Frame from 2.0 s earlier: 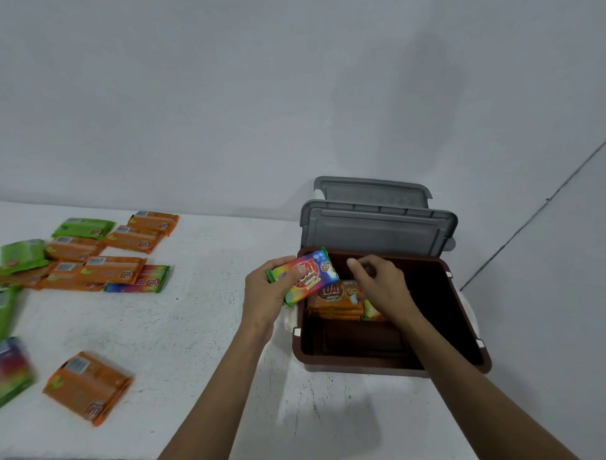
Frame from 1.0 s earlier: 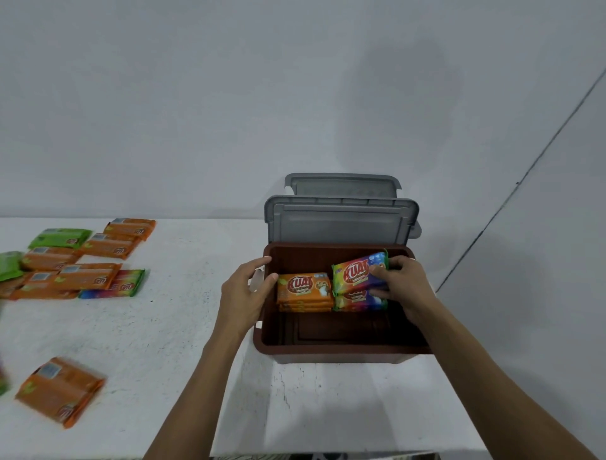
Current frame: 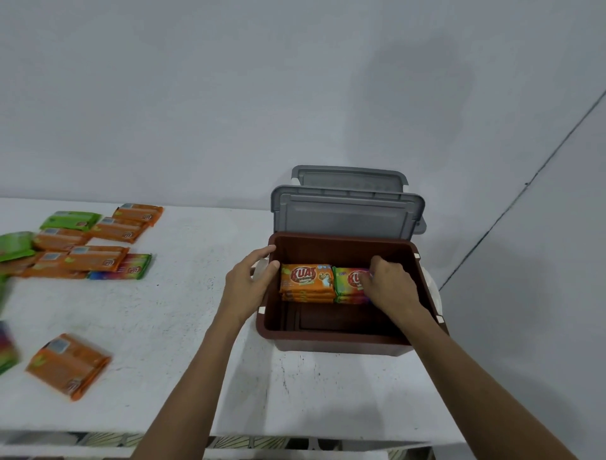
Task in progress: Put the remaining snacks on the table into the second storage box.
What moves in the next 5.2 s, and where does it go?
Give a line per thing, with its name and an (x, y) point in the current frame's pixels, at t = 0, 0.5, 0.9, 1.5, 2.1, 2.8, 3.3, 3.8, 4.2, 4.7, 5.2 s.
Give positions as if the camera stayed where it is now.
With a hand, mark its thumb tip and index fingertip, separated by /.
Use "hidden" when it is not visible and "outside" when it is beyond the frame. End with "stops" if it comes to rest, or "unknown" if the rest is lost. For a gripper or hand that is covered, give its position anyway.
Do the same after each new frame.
rainbow snack packet: (354, 282) (370, 281) stops
rainbow snack packet: (6, 348) (6, 348) (6, 348) (18, 344) (86, 312) (185, 270) (259, 264) (257, 268) (270, 261) (311, 269) (368, 265)
orange snack packet: (68, 365) (68, 365) (68, 365) (52, 359) (109, 308) (247, 260) (317, 259) (304, 269) stops
left hand: (275, 259)/(272, 244) (159, 297)/(165, 284) (19, 334)/(20, 323) (13, 348)/outside (32, 307)/(17, 290) (157, 258)/(163, 242) (248, 250)/(249, 242) (247, 252)/(248, 247) (260, 240)/(257, 234) (286, 230)/(296, 233) (279, 255)/(276, 242)
right hand: (361, 270)/(371, 269) (238, 262)/(246, 266) (73, 325)/(96, 311) (33, 380)/(65, 339) (105, 300)/(119, 265) (252, 254)/(261, 246) (323, 253)/(325, 252) (311, 263)/(334, 264) (303, 236)/(311, 241) (320, 256)/(322, 254) (375, 252)/(382, 256)

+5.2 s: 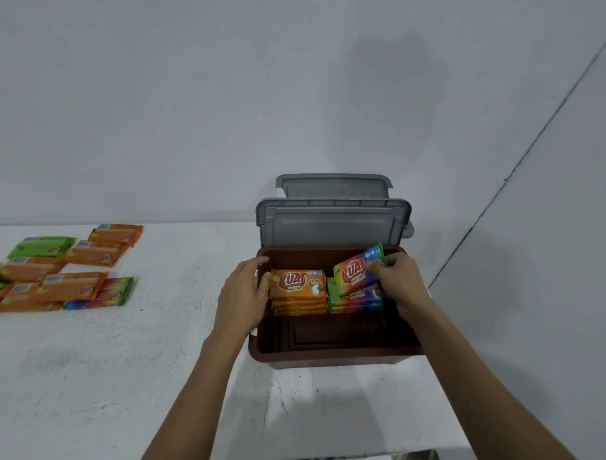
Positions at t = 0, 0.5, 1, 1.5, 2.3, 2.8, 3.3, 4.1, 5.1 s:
rainbow snack packet: (359, 270) (354, 282) (346, 284) (346, 286) (346, 286) (346, 286) (346, 286) (346, 286) hidden
rainbow snack packet: (104, 293) (104, 293) (104, 293) (104, 293) (107, 296) (144, 292) (191, 239) (338, 256) (358, 275)
orange snack packet: (71, 286) (71, 286) (71, 286) (71, 286) (77, 286) (62, 289) (111, 258) (239, 236) (278, 255)
left hand: (268, 271)/(265, 256) (266, 271)/(264, 256) (264, 272)/(267, 257) (148, 298)/(152, 287) (66, 303)/(72, 282) (56, 304)/(51, 271) (107, 272)/(105, 250) (245, 247)/(241, 226) (290, 268)/(260, 238)
right hand: (366, 260)/(373, 263) (363, 277)/(379, 272) (340, 274)/(355, 266) (188, 258)/(203, 245) (92, 307)/(109, 282) (131, 312)/(144, 277) (161, 271)/(173, 236) (321, 278)/(324, 255) (362, 280)/(383, 256)

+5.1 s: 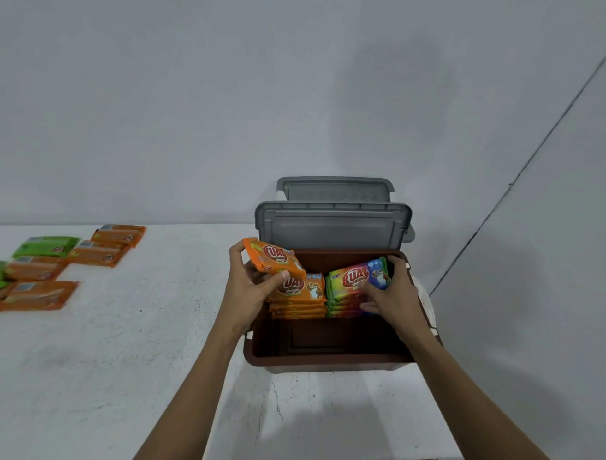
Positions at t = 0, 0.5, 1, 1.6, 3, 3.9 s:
orange snack packet: (275, 258) (276, 259) (291, 269) (296, 277) (310, 284) (310, 284)
orange snack packet: (37, 295) (37, 295) (37, 295) (37, 295) (37, 295) (51, 298)
left hand: (287, 271)/(257, 241) (289, 273)/(258, 242) (303, 289)/(280, 251) (263, 272)/(258, 254) (45, 288)/(53, 281) outside
right hand: (360, 284)/(382, 261) (363, 279)/(382, 263) (305, 266)/(308, 263) (299, 274)/(316, 263) (101, 256)/(121, 249) (27, 308)/(43, 281)

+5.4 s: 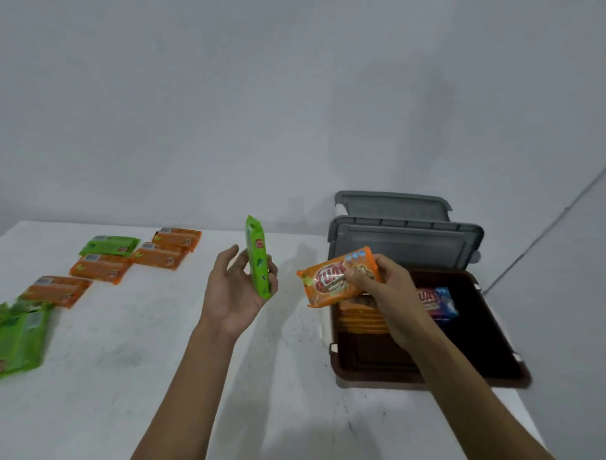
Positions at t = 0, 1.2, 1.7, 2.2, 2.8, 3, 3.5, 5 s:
green snack packet: (258, 257) (353, 294) (355, 299) (356, 299) (371, 305) (379, 310) (402, 314) (373, 354)
orange snack packet: (339, 277) (427, 339) (426, 355) stops
left hand: (248, 245)/(259, 252) (349, 278)/(349, 265) (351, 283)/(352, 269) (352, 282)/(352, 269) (357, 270)/(369, 258) (362, 269)/(372, 259) (349, 276)/(350, 267) (339, 285)/(345, 274)
right hand: (346, 272)/(348, 264) (433, 334)/(433, 314) (435, 345)/(440, 324) (430, 344)/(433, 324) (371, 301)/(372, 290) (373, 307)/(370, 297) (400, 310)/(405, 289) (379, 331)/(395, 340)

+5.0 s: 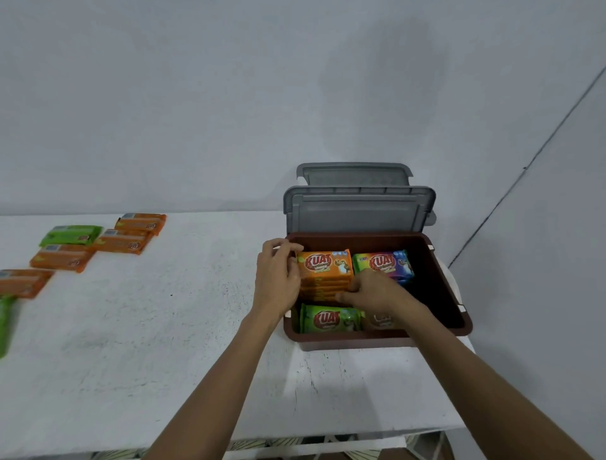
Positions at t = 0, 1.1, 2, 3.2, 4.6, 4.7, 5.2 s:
green snack packet: hidden outside outside (23, 262) (319, 261) stops
orange snack packet: (22, 283) (22, 283) (12, 280) (100, 247) (395, 299) (395, 301) (388, 316)
left hand: (295, 254)/(300, 244) outside outside (9, 275)/(14, 247) (308, 252)/(300, 236) stops
right hand: (335, 295)/(352, 302) (41, 264)/(60, 247) (8, 289)/(16, 271) (103, 239)/(120, 230) (387, 290)/(393, 273) (387, 293)/(392, 275) (392, 306)/(400, 288)

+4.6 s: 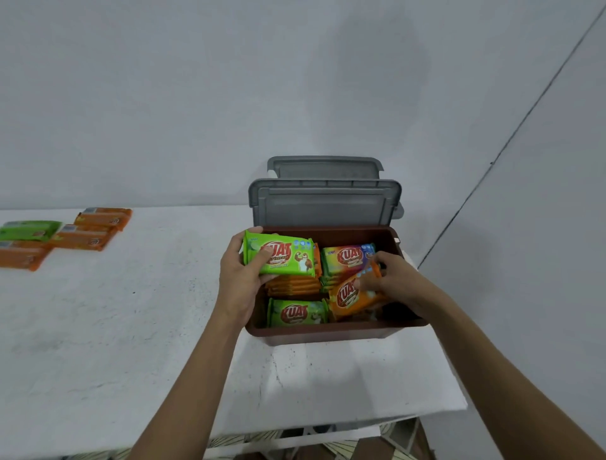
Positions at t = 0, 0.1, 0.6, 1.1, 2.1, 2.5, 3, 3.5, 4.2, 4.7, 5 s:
green snack packet: (278, 254) (278, 255) (279, 255) (282, 257) (297, 307) (292, 313) (290, 314) hidden hidden hidden hidden
orange snack packet: (356, 291) (357, 294) (352, 309) (353, 307) (353, 307) (353, 307) (353, 307) hidden hidden hidden hidden
orange snack packet: (21, 254) (21, 254) (21, 254) (21, 254) (21, 254) (21, 254) (21, 254) (21, 254) (21, 254) (22, 257) (32, 241)
left hand: (270, 245)/(263, 230) (269, 246)/(263, 231) (269, 248)/(263, 232) (272, 250)/(266, 233) (256, 256)/(258, 242) (257, 255)/(259, 245) (227, 269)/(229, 254) (51, 290)/(57, 280) outside outside outside
right hand: (351, 283)/(358, 266) (351, 286)/(358, 268) (358, 299)/(367, 281) (327, 261)/(341, 267) (296, 304)/(302, 292) (295, 313)/(300, 302) (271, 278)/(280, 282) (132, 225)/(154, 215) outside/(9, 248) (7, 267)/(10, 239) outside/(10, 216)

